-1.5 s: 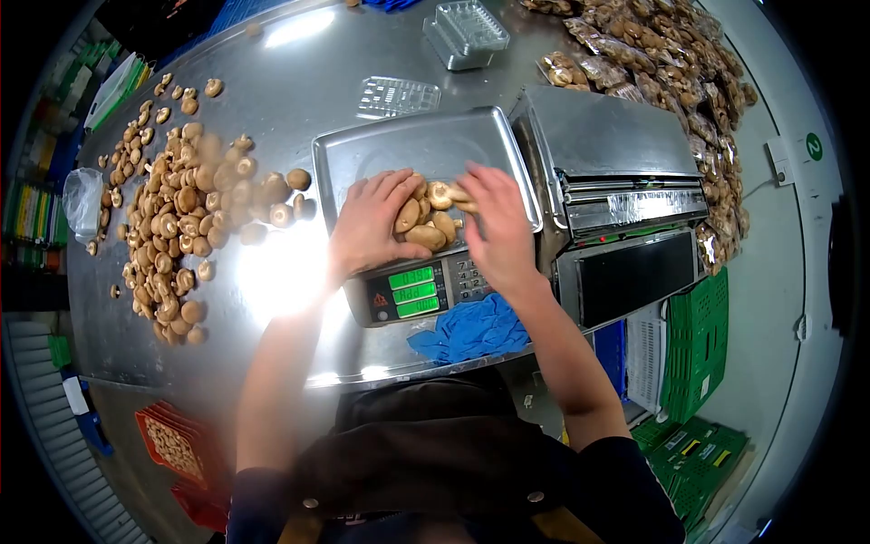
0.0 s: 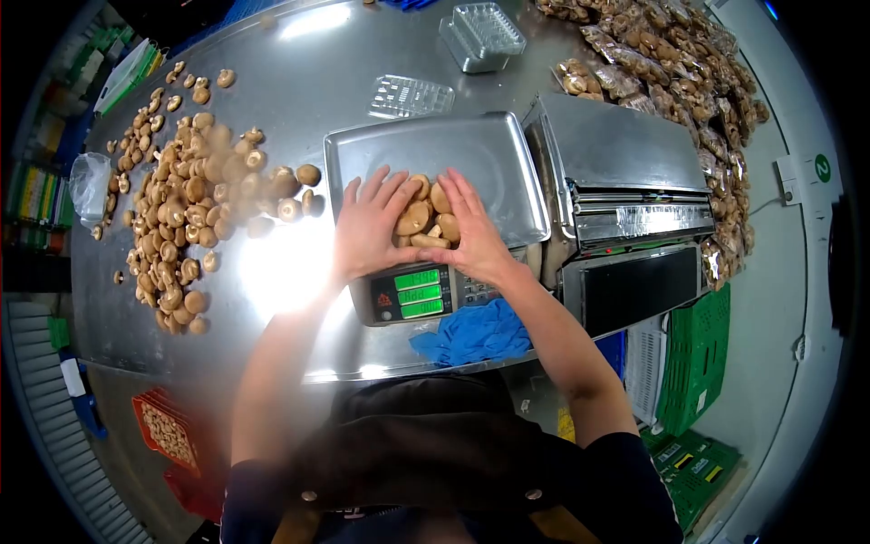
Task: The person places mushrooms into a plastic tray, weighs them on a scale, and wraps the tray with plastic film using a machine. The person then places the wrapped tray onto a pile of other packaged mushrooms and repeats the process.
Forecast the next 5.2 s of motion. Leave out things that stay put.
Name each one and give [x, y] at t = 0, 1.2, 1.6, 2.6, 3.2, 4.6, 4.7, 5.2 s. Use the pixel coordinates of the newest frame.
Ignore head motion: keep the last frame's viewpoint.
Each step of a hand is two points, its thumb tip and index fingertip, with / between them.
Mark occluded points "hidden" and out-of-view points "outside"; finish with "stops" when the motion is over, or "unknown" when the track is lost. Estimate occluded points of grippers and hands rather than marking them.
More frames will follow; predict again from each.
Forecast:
clear plastic tray of mushrooms: [423, 218] [561, 186] [651, 157] [715, 164] [718, 199] [659, 380] [686, 360] [689, 333]
clear plastic wrapping film: [650, 219] [650, 219] [650, 219] [715, 189] [684, 203] [661, 217] stops
left hand: [425, 252]/[413, 180] [516, 180]/[511, 163] [639, 146]/[628, 141] [703, 171]/[697, 178] [676, 159]/[667, 176] [639, 327]/[623, 327] [677, 332]/[656, 335] [684, 325]/[686, 324]
right hand: [419, 256]/[444, 177] [615, 229]/[625, 155] [688, 182]/[687, 141] [763, 195]/[756, 193] [724, 180]/[719, 191] [612, 379]/[602, 379] [650, 362]/[638, 373] [680, 332]/[664, 317]

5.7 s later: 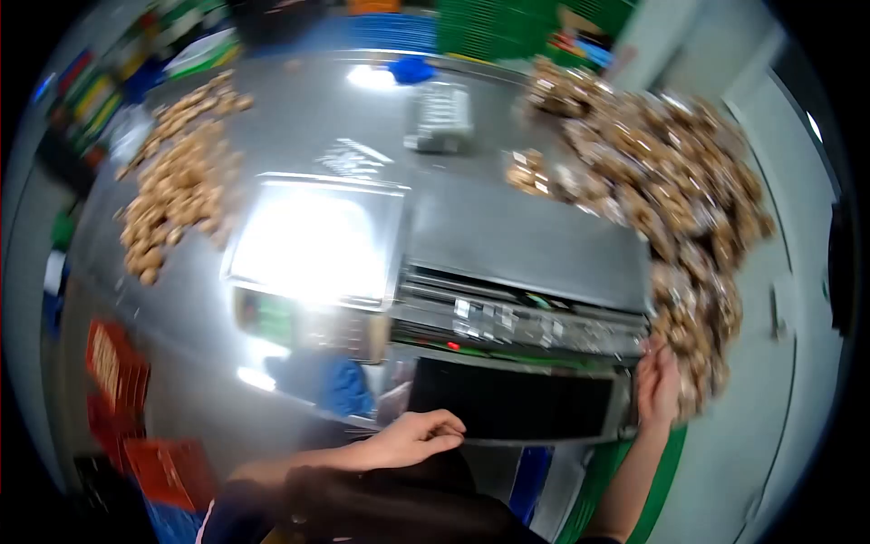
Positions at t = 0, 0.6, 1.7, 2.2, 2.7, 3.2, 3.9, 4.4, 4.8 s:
clear plastic tray of mushrooms: hidden hidden [333, 158] [176, 223] [254, 155] [204, 212] [189, 225] [234, 211] [289, 238]
left hand: [457, 441]/[462, 432] [226, 324]/[237, 321] [188, 252]/[193, 256] [169, 213]/[177, 211] [188, 231]/[181, 230] [182, 203]/[173, 195] [147, 211]/[160, 203] [207, 239]/[193, 194] [265, 246]/[262, 202]
right hand: [671, 350]/[655, 338] [286, 214]/[294, 231] [336, 179]/[347, 141] [157, 214]/[167, 194] [258, 139]/[258, 135] [205, 184]/[210, 190] [215, 201]/[211, 213] [272, 199]/[270, 196] [303, 257]/[309, 249]

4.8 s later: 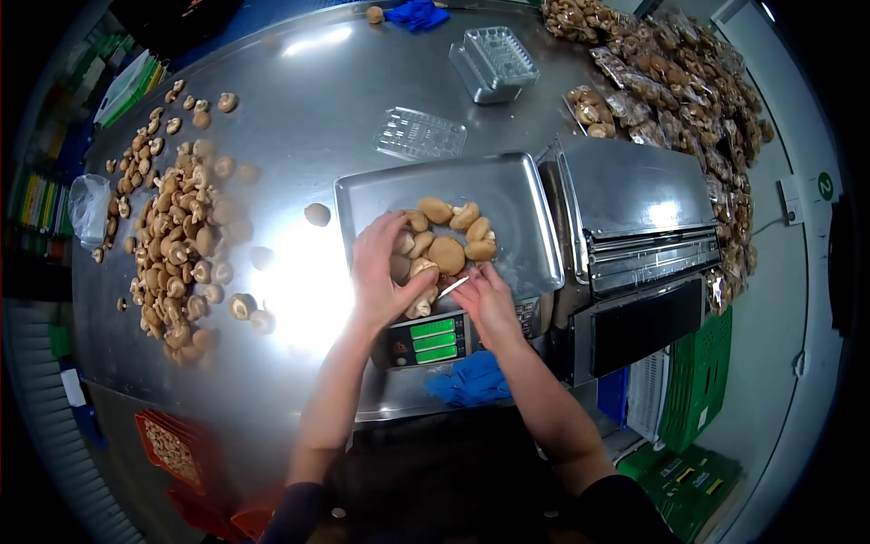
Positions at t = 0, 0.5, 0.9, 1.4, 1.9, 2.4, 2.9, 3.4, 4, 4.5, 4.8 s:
clear plastic tray of mushrooms: [440, 250] [448, 265] [448, 264] [450, 269] [450, 269] [456, 261] [456, 267] [465, 264] [654, 192] stops
brown shiitake mushroom: hidden [413, 220] [413, 220] [417, 213] [453, 206] [472, 237] [472, 237] [485, 227] [666, 172] stops
left hand: [430, 274]/[404, 220] [434, 288]/[400, 234] [456, 288]/[430, 236] [327, 305]/[315, 276] [407, 318]/[378, 272] [455, 275]/[419, 227] [385, 271]/[370, 248] [401, 290]/[395, 267] [638, 206]/[629, 189] [626, 240]/[644, 218] [643, 264]/[652, 258]
right hand: [474, 267]/[464, 254] [469, 227]/[470, 203] [468, 231]/[454, 215] [407, 207]/[410, 174] [458, 215]/[451, 190] [477, 255]/[484, 222] [522, 246]/[525, 219] [538, 264]/[528, 232] [689, 208]/[680, 185] [720, 233]/[718, 214] [713, 247]/[710, 244]

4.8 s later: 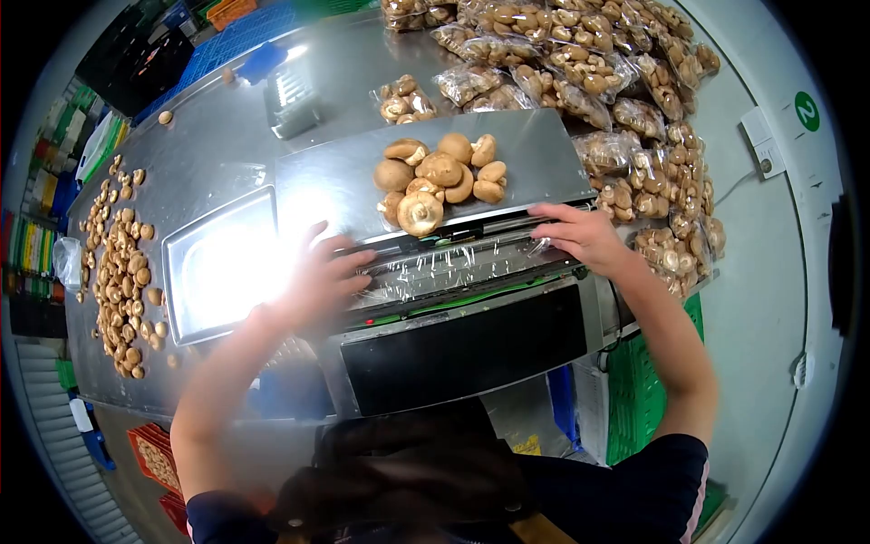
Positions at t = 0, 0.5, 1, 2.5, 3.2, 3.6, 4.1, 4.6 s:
clear plastic tray of mushrooms: [439, 182] [439, 182] [462, 286] [403, 507] [518, 380] hidden hidden hidden
clear plastic wrapping film: [455, 268] [430, 148] [462, 292] [490, 242] stops
left hand: [349, 286]/[365, 276] [334, 101]/[327, 90] [399, 271]/[373, 248] [394, 471]/[397, 438] [432, 410]/[443, 401] outside outside/[132, 506] unknown
right hand: [552, 237]/[539, 233] [511, 85]/[521, 61] [535, 264]/[551, 237] [371, 480]/[357, 470] [597, 380]/[572, 383] [623, 276]/[603, 269] [301, 280]/[310, 267] [150, 258]/[157, 258]

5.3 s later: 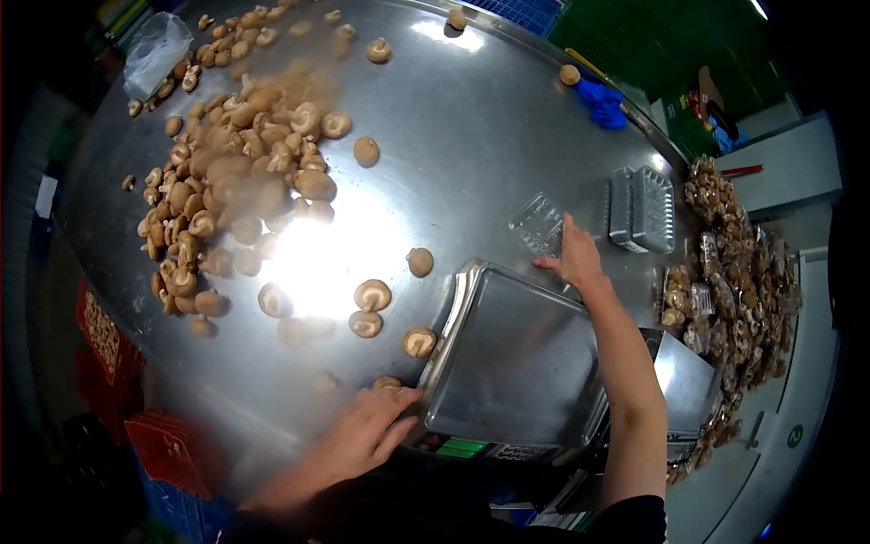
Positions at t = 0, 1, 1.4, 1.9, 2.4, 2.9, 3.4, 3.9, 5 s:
clear plastic tray of mushrooms: [541, 227] [357, 309] [409, 150] [292, 170] [309, 228] [377, 319] [524, 386] [537, 404] [534, 415]
left hand: [408, 421]/[415, 394] [359, 301]/[345, 270] [255, 222]/[237, 204] [256, 156]/[232, 136] [243, 247]/[229, 213] [290, 315]/[311, 287] [529, 333]/[527, 322] [519, 350]/[520, 317] [531, 423]/[547, 383]
right hand: [540, 266]/[568, 216] [387, 317]/[364, 242] [438, 135]/[438, 113] [315, 133]/[313, 129] [347, 210]/[337, 203] [437, 317]/[425, 286] [535, 406]/[532, 384] [595, 418]/[588, 409] [552, 396]/[560, 370]

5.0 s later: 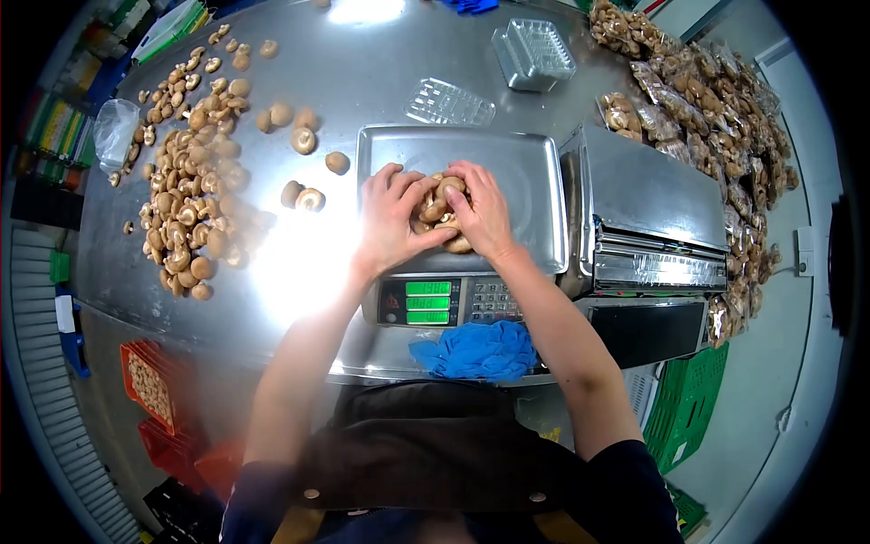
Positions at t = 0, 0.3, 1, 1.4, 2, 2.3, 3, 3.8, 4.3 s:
clear plastic tray of mushrooms: [435, 214] [438, 212] [424, 214] [448, 215] [686, 199] [687, 204] [693, 209] [684, 211] [683, 210]
left hand: [447, 231]/[434, 180] [434, 225]/[425, 186] [349, 224]/[350, 208] [377, 221]/[375, 204] [643, 179]/[636, 170] [649, 182]/[643, 172] [686, 197]/[688, 180] [686, 199]/[692, 186] [685, 201]/[692, 187]
right hand: [449, 193]/[452, 172] [506, 167]/[492, 157] [474, 205]/[494, 186] [487, 205]/[509, 177] [706, 203]/[702, 189] [704, 210]/[704, 195] [685, 177]/[685, 171] [680, 177]/[683, 172] [683, 182]/[674, 173]

